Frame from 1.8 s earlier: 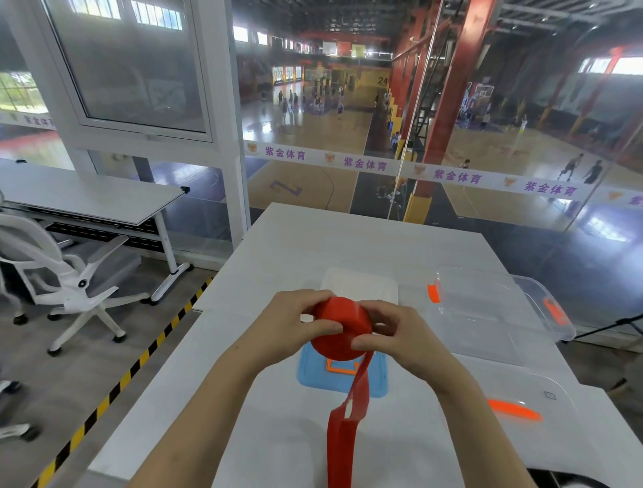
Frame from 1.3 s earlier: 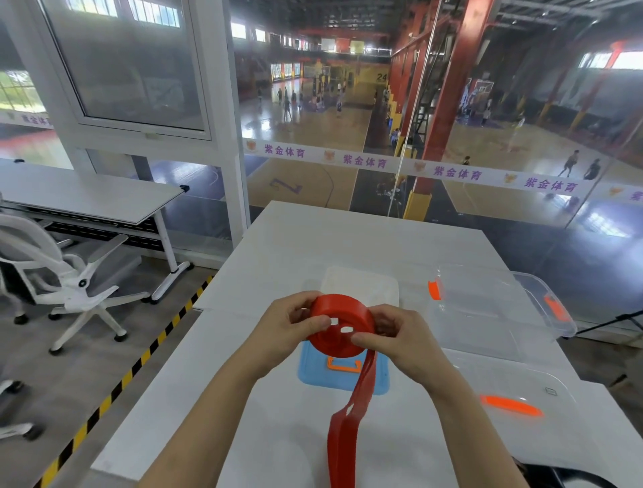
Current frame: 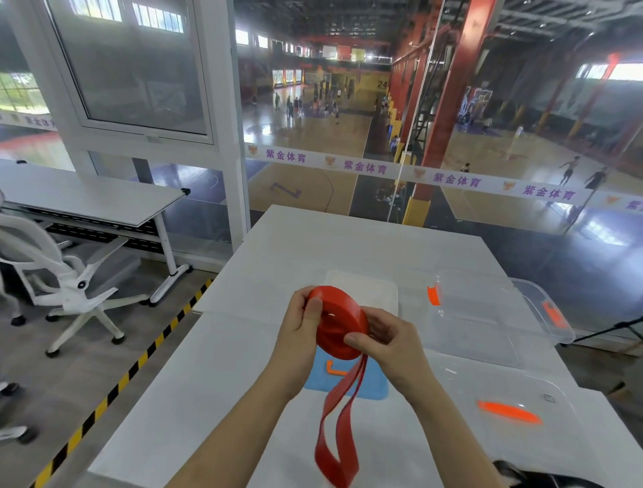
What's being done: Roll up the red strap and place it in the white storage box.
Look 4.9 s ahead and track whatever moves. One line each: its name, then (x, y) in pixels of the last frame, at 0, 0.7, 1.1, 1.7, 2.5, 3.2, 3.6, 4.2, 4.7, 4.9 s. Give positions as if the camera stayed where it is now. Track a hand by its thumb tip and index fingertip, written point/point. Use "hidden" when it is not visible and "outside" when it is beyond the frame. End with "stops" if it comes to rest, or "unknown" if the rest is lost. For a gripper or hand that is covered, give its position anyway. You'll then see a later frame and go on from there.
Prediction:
red strap: (338, 323) (343, 336) (341, 320) (343, 320) (340, 317) (353, 336) (348, 314) (357, 352) (345, 320) (340, 319)
left hand: (314, 294)/(326, 291) (335, 326)/(343, 312) (315, 295)/(327, 290) (320, 312)/(326, 297) (309, 294)/(321, 286) (347, 329)/(351, 309) (329, 296)/(334, 292) (360, 359)/(358, 333) (323, 308)/(327, 301) (315, 307)/(323, 302)
right hand: (345, 337)/(348, 312) (344, 334)/(345, 314) (353, 324)/(355, 304) (356, 324)/(358, 308) (356, 336)/(359, 310) (357, 335)/(355, 313) (365, 335)/(369, 312) (363, 354)/(358, 334) (373, 324)/(381, 312) (370, 320)/(373, 312)

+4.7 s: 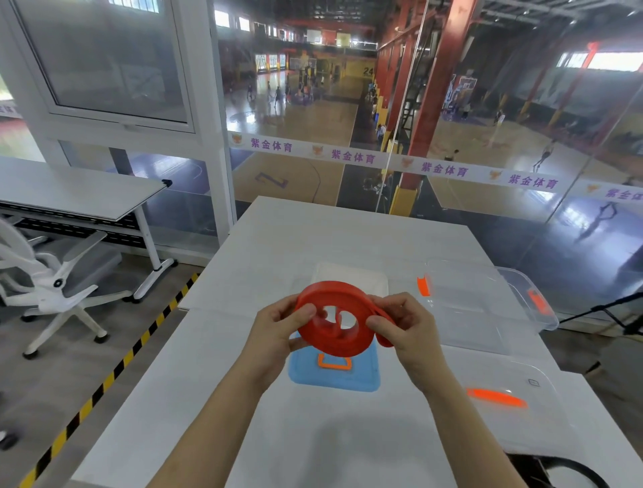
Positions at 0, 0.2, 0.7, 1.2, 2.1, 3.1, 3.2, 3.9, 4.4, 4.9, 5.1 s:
red strap: (338, 318) (333, 317) (328, 324) (321, 334) (298, 331) (340, 290) (346, 284) (341, 281) (332, 295) stops
left hand: (315, 307)/(319, 299) (307, 307)/(314, 300) (308, 317)/(311, 302) (296, 306)/(307, 305) (267, 311)/(281, 313) (328, 286)/(333, 288) (334, 279)/(339, 284) (339, 285)/(313, 264) (340, 301)/(313, 274) stops
right hand: (366, 321)/(375, 309) (364, 317)/(367, 309) (361, 314)/(366, 305) (350, 317)/(358, 308) (330, 317)/(327, 301) (355, 295)/(364, 279) (359, 285)/(367, 274) (350, 277)/(355, 274) (340, 294)/(341, 289) (337, 296)/(346, 297) (342, 295)/(351, 298)

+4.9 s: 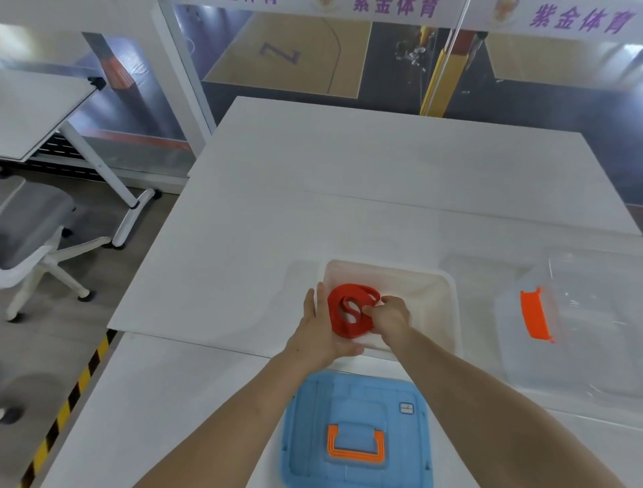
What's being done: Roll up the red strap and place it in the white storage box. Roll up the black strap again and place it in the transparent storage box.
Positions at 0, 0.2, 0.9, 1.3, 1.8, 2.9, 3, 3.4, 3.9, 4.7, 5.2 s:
red strap: (353, 310) (353, 310) (357, 298) stops
left hand: (362, 349)/(317, 281) (364, 348)/(317, 280) (385, 438)/(383, 382) outside outside unknown
right hand: (361, 307)/(376, 301) (370, 310)/(385, 308) (482, 475)/(481, 440) outside outside outside outside unknown

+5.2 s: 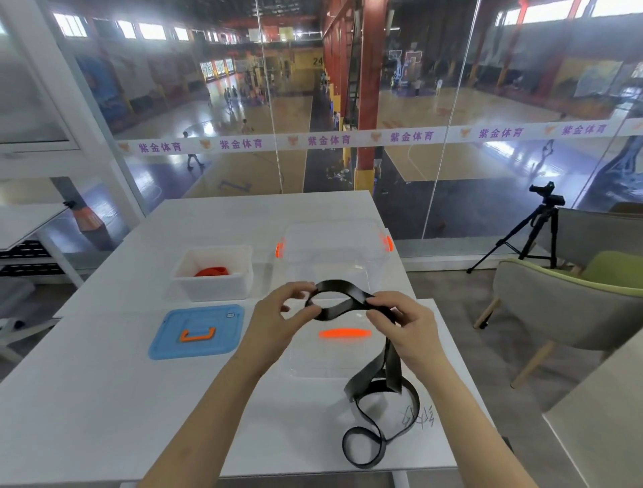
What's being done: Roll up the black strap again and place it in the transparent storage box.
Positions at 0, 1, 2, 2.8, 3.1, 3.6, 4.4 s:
black strap: (374, 347) (363, 337) (357, 307) (356, 320) (356, 313) (356, 310) (355, 308)
left hand: (316, 303)/(315, 289) (343, 316)/(345, 303) (329, 287)/(333, 269) (350, 319)/(350, 306) (347, 308)/(351, 292) (342, 306)/(348, 283) (337, 300)/(346, 286)
right hand: (371, 313)/(370, 302) (357, 330)/(364, 313) (363, 327)/(370, 311) (360, 322)/(363, 311) (363, 322)/(368, 304) (369, 315)/(375, 301) (369, 327)/(370, 299)

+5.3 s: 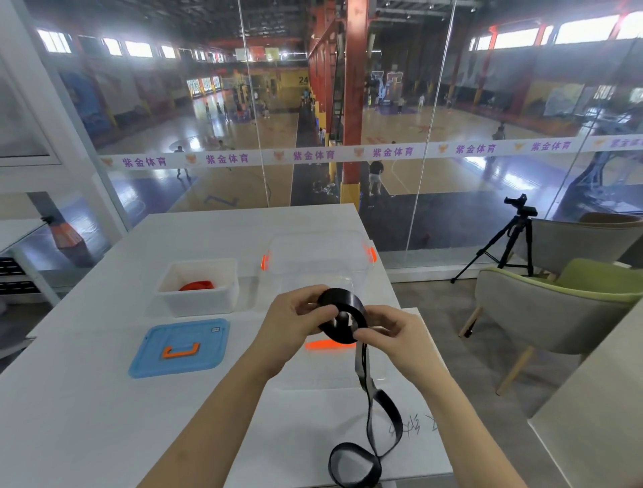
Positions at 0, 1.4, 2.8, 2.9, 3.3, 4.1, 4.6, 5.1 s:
black strap: (342, 316) (343, 332) (345, 312) (345, 314) (350, 330) (349, 340) (349, 324) (342, 343)
left hand: (331, 310)/(345, 295) (332, 335)/(338, 304) (327, 302)/(336, 292) (327, 304)/(334, 298) (337, 331)/(346, 308) (339, 338)/(344, 310) (332, 315)/(339, 303) (340, 336)/(345, 320)
right hand: (357, 334)/(354, 314) (355, 337)/(353, 323) (363, 330)/(361, 310) (364, 327)/(362, 309) (364, 334)/(361, 321) (360, 346)/(358, 334) (370, 342)/(365, 316) (356, 344)/(353, 331)

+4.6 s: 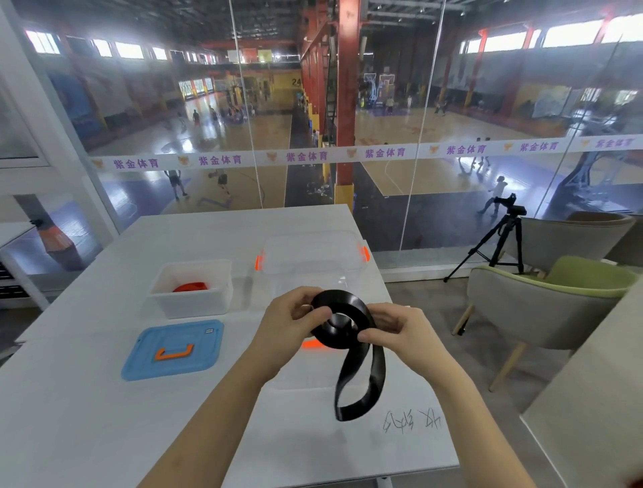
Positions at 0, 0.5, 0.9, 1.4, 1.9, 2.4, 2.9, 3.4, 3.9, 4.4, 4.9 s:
black strap: (342, 320) (334, 339) (338, 315) (339, 329) (343, 312) (344, 334) (338, 305) (332, 295) stops
left hand: (324, 311)/(331, 300) (332, 332)/(337, 316) (319, 308)/(328, 296) (335, 322)/(342, 313) (321, 303)/(334, 293) (341, 325)/(346, 310) (312, 296)/(327, 289) (302, 290)/(316, 278) (298, 294)/(313, 283) stops
right hand: (362, 337)/(357, 313) (349, 340)/(345, 327) (360, 331)/(356, 310) (346, 330)/(344, 318) (363, 320)/(360, 307) (357, 336)/(356, 332) (380, 315)/(373, 300) (391, 308)/(391, 295) (402, 297)/(389, 300) (409, 297)/(402, 299) (402, 306)/(397, 294)

